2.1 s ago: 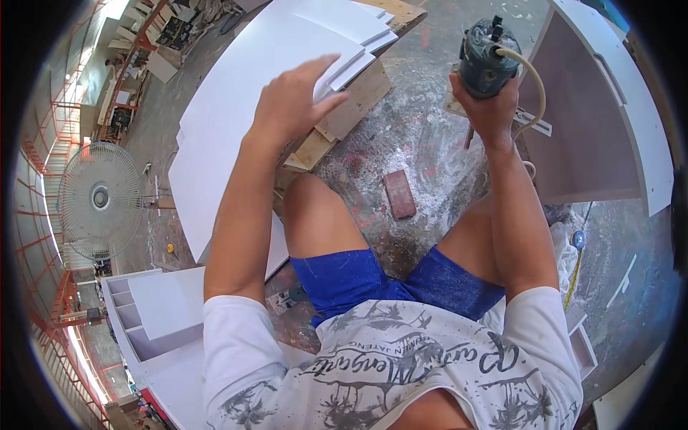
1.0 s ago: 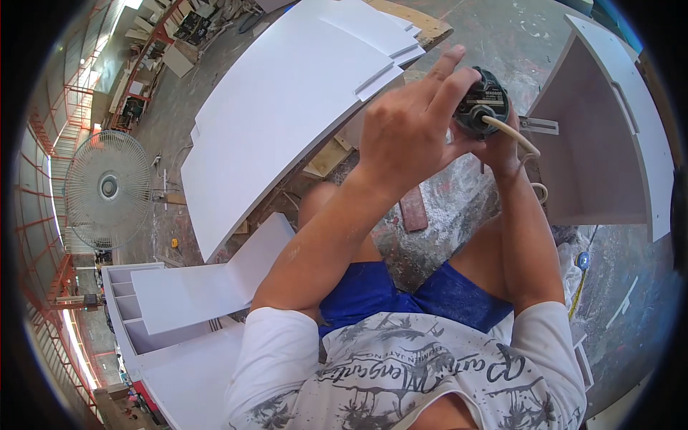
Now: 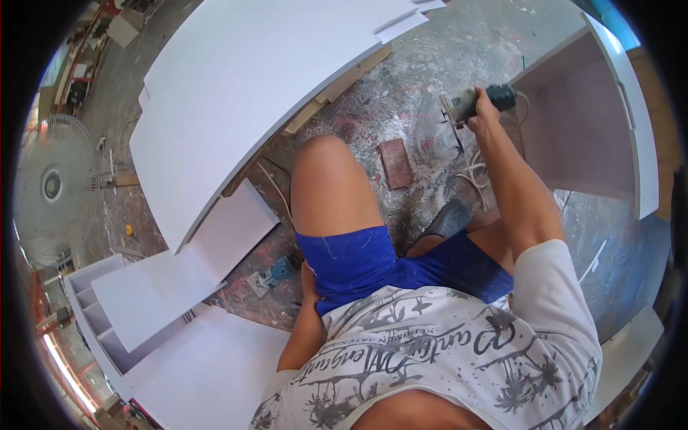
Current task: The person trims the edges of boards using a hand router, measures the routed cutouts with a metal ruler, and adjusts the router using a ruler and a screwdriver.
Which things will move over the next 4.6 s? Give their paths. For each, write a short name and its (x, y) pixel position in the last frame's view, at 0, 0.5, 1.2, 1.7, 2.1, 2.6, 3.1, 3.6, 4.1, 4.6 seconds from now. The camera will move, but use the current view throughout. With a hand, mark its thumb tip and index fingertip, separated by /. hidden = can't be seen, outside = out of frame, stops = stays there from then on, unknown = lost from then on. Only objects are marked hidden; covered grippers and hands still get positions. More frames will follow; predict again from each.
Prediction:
dark green hand router with wooden fence: (473, 104) (468, 132) (482, 145) (482, 145) (482, 145) (482, 145) (482, 145) (482, 145) (482, 145) hidden
metal L-shaped square ruler: hidden (300, 308) (304, 306) (317, 299) (569, 292) (632, 233) hidden hidden (126, 360) (129, 402)
white board with routed cutout: (253, 91) (253, 91) (253, 91) (253, 91) (253, 91) (251, 80) (178, 151) (209, 161) (223, 174) (232, 170)
left hand: (322, 264)/(317, 257) (322, 272)/(321, 270) (317, 266)/(308, 261) (283, 186)/(326, 207) (480, 116)/(458, 94) (305, 125)/(330, 90) (62, 306)/(68, 226) (86, 335)/(107, 233) (120, 353)/(118, 239) (125, 360)/(115, 238)
right hand: (477, 86)/(477, 95) (485, 123)/(477, 128) (493, 126)/(503, 134) (405, 223)/(376, 246) (508, 183)/(508, 170) (580, 154)/(572, 139) unknown

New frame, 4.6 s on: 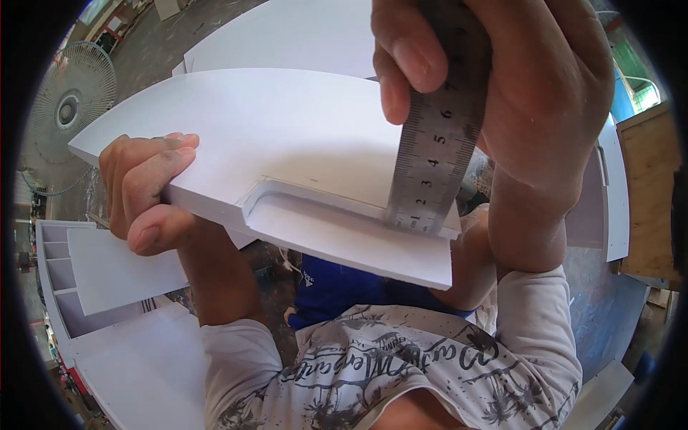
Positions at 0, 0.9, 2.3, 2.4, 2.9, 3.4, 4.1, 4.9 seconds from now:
metal L-shaped square ruler: (443, 118) (453, 122) (463, 122) (464, 122) (470, 115) (469, 112) (456, 111) (294, 71)
white board with routed cutout: (290, 145) (288, 144) (289, 137) (289, 137) (290, 134) stops
left hand: (145, 258)/(181, 144) (143, 259)/(177, 143) (138, 250)/(175, 131) (136, 251)/(175, 130) (134, 242)/(176, 126) (133, 240)/(176, 124) (126, 239)/(173, 124) (95, 150)/(149, 110)
right hand: (517, 19)/outside (534, 33)/(479, 12) (547, 33)/(502, 15) (548, 33)/(502, 15) (548, 30)/(508, 15) (550, 22)/(510, 8) (538, 5)/outside unknown

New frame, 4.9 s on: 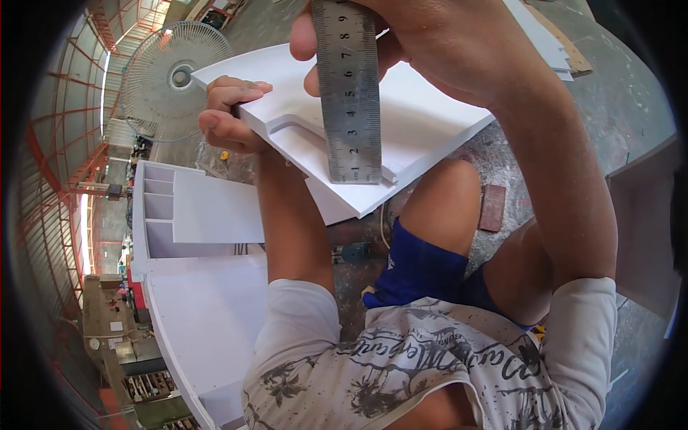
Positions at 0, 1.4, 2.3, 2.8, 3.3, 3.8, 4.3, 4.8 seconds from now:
metal L-shaped square ruler: (348, 86) (377, 121) outside outside outside (413, 1) outside (397, 8)
white board with routed cutout: (392, 124) (395, 131) (329, 120) (328, 102) (337, 96) (335, 94) stops
left hand: (206, 124)/(256, 95) (224, 130)/(267, 105) (186, 6)/(249, 19) (190, 10)/(253, 12) (198, 5)/(257, 8) (197, 4)/(256, 7) (197, 4)/(257, 6) (194, 8)/(251, 8)
right hand: outside outside/(339, 0) outside outside outside outside outside outside

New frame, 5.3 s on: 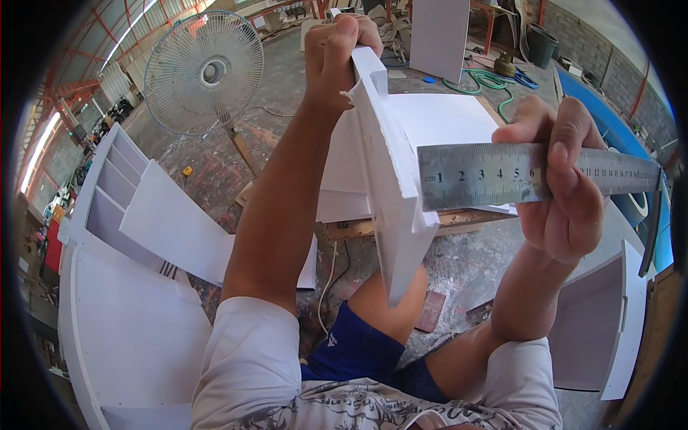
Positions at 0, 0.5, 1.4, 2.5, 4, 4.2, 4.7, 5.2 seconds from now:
right hand: (566, 172)/(558, 163) (563, 168)/(556, 164) (568, 167)/(562, 165) (570, 189)/(562, 168) (567, 205)/(561, 172) (567, 199)/(560, 167) (566, 200)/(559, 173) (563, 224)/(562, 183)

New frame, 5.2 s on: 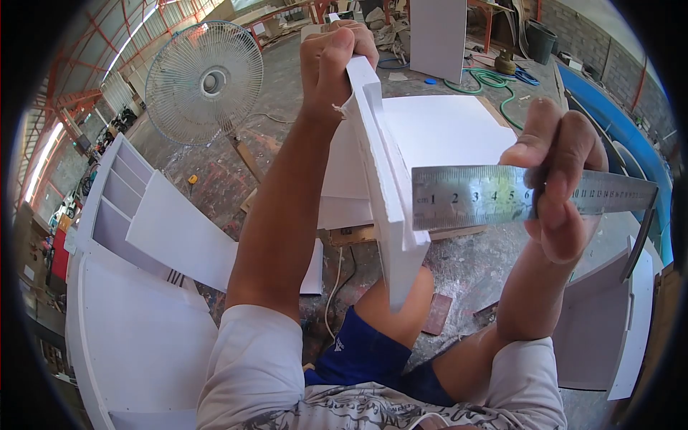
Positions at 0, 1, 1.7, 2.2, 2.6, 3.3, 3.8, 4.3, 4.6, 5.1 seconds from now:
dark green hand router with wooden fence: (487, 315) (487, 315) (487, 315) (487, 315) (487, 315) (487, 315) (487, 315) (487, 315) (487, 315) (518, 317)
metal L-shaped square ruler: (535, 193) (589, 185) (519, 333) (621, 306) (647, 239) hidden (562, 273) (528, 355) (539, 289) (486, 265)
white board with routed cutout: (387, 181) (357, 177) (392, 179) (386, 188) (368, 219) (304, 218) (358, 214) (377, 172) stops
left hand: (348, 34)/(362, 69) (310, 38)/(330, 78) (361, 43)/(367, 86) (379, 108)/(370, 135) (386, 175)/(371, 178) (213, 274)/(276, 211) (368, 265)/(350, 263) (461, 257)/(456, 255) (520, 300)/(521, 295) (492, 274)/(486, 283)
right hand: (556, 237)/(557, 192) (593, 176)/(559, 151) (438, 290)/(420, 237) (606, 286)/(554, 275) (646, 213)/(632, 230) (660, 188)/(660, 175) (552, 305)/(547, 301) (506, 369)/(504, 369) (519, 328)/(526, 320) (503, 326)/(514, 311)

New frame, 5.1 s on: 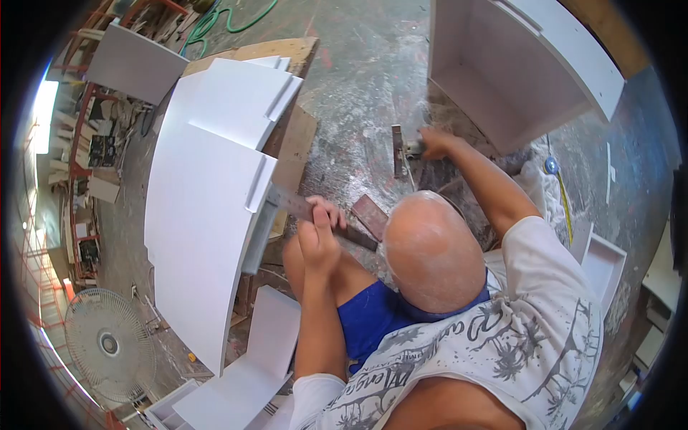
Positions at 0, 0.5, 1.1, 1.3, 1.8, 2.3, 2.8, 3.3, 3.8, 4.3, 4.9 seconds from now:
dark green hand router with wooden fence: (419, 148) (422, 148) (372, 85) (344, 130) (326, 156) (272, 241) (271, 358) (266, 312) (320, 283) (351, 299) (400, 334)
metal L-shaped square ruler: (301, 206) (346, 279) (285, 115) (255, 75) (267, 95) (221, 143) (227, 226) (285, 186) (397, 95) (381, 127) (362, 300)
left hand: (315, 206)/(327, 210) (376, 297)/(363, 275) (400, 188)/(322, 131) (405, 196)/(359, 141) (367, 202)/(347, 162) (301, 320)/(285, 242) (305, 395)/(257, 348) (247, 347)/(289, 313) (274, 297)/(334, 277) (297, 316)/(372, 297) (353, 374)/(430, 343)
right hand: (425, 156)/(418, 133) (423, 161)/(423, 136) (345, 117)/(350, 64) (337, 164)/(347, 93) (354, 146)/(338, 116) (267, 227)/(263, 240) (214, 217)/(211, 228) (239, 243)/(213, 68) (372, 118)/(366, 77) (374, 124)/(353, 80) (370, 265)/(323, 242)

